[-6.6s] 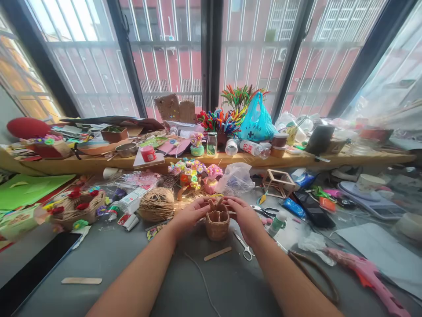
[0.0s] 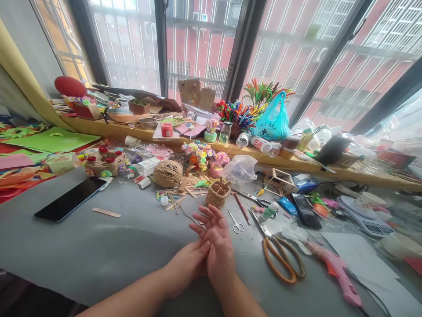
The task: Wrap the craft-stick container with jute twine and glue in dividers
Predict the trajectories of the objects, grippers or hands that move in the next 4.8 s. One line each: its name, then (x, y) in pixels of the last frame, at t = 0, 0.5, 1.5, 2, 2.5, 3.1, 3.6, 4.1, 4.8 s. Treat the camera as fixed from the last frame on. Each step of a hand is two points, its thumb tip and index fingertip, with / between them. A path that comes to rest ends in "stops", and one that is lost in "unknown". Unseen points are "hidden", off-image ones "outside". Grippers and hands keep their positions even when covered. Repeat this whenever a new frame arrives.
left hand: (213, 240)/(226, 241) (222, 277)/(213, 285) unknown
right hand: (213, 227)/(210, 208) (196, 292)/(202, 249) (239, 238)/(214, 226) (233, 271)/(207, 245) (226, 255)/(215, 239) (226, 210)/(228, 193) (225, 207)/(227, 193) (222, 212)/(225, 195) (228, 212)/(229, 193)

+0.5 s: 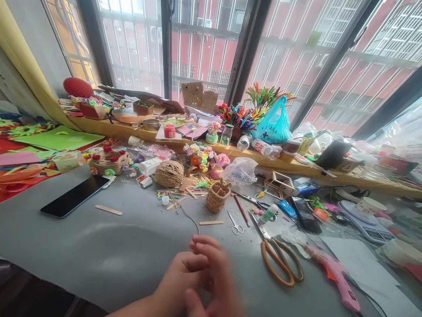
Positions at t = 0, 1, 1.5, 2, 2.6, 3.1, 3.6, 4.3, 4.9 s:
right hand: (195, 287)/(202, 246) (238, 237)/(214, 225) (232, 267)/(207, 243) (225, 252)/(214, 237) (226, 211)/(228, 194) (225, 208)/(227, 194) (222, 212)/(225, 196) (228, 213)/(229, 194) (228, 212)/(227, 195)

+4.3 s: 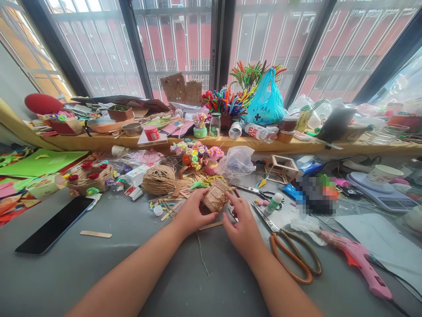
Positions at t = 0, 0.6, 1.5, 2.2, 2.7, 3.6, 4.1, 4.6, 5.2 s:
twine-wrapped container with dividers: (216, 195) (216, 196) (215, 191) (214, 189) (214, 189) (216, 191) (216, 191) (209, 185) (213, 188)
left hand: (216, 214)/(212, 191) (215, 215)/(213, 190) (214, 209)/(207, 187) (215, 206)/(207, 186) (215, 207)/(207, 185) (215, 210)/(208, 187) (215, 209)/(208, 186) (207, 197)/(203, 183) (215, 213)/(205, 183)
right hand: (226, 214)/(225, 192) (226, 213)/(223, 194) (224, 218)/(217, 203) (221, 222)/(214, 200) (221, 220)/(216, 197) (223, 217)/(222, 192) (226, 211)/(223, 204) (224, 212)/(223, 199) (221, 217)/(222, 193)

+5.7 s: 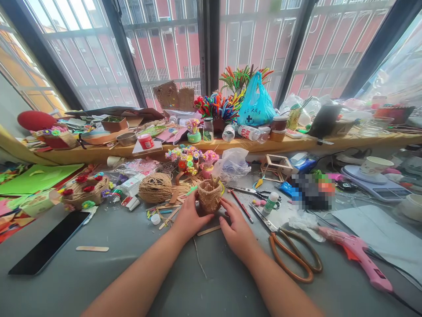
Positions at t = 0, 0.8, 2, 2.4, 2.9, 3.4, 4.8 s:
left hand: (211, 214)/(201, 189) (212, 214)/(208, 191) (212, 212)/(211, 194) (211, 212)/(211, 193) (213, 213)/(206, 191) (204, 212)/(205, 192) (202, 211)/(206, 189)
right hand: (221, 217)/(217, 198) (223, 214)/(222, 197) (225, 212)/(223, 197) (227, 212)/(224, 197) (220, 221)/(213, 206) (214, 220)/(220, 197) (218, 223)/(211, 208)

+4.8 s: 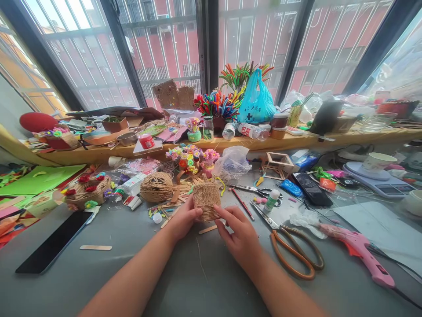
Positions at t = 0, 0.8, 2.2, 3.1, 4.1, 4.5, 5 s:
twine-wrapped container with dividers: (207, 201) (211, 204) (211, 205) (201, 197) (175, 190) (200, 194) (208, 200)
left hand: (203, 210)/(207, 188) (209, 216)/(211, 190) (211, 219)/(205, 187) (190, 203)/(207, 194) (166, 193)/(188, 191) (204, 209)/(194, 184) (199, 204)/(186, 179)
right hand: (219, 222)/(212, 207) (223, 215)/(220, 210) (220, 216)/(222, 215) (219, 215)/(220, 208) (227, 211)/(232, 217) (229, 207)/(237, 218) (219, 226)/(211, 222)

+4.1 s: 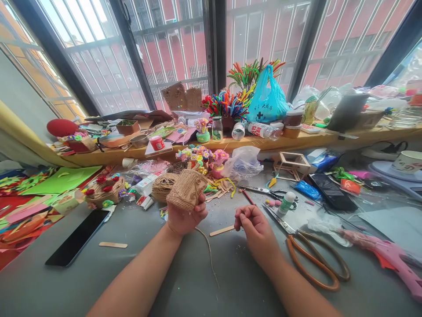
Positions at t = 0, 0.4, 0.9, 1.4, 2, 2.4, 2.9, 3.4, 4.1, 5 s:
twine-wrapped container with dividers: (187, 191) (211, 196) (219, 201) (219, 201) (219, 201) (219, 201) (219, 201) (219, 201) (219, 201) (225, 207)
left hand: (177, 194)/(198, 192) (215, 211)/(205, 185) (211, 206)/(197, 180) (214, 250)/(212, 245) (213, 247)/(205, 245) (215, 240)/(208, 238) (216, 237)/(210, 237) (216, 235)/(216, 233) (205, 207)/(208, 210) (236, 219)/(217, 190)
right hand: (239, 213)/(245, 220) (242, 210)/(250, 221) (232, 228)/(223, 224) (219, 257)/(206, 250) (218, 255)/(207, 248) (219, 248)/(207, 241) (221, 243)/(209, 237) (222, 243)/(211, 237) (226, 234)/(219, 214) (233, 218)/(239, 194)

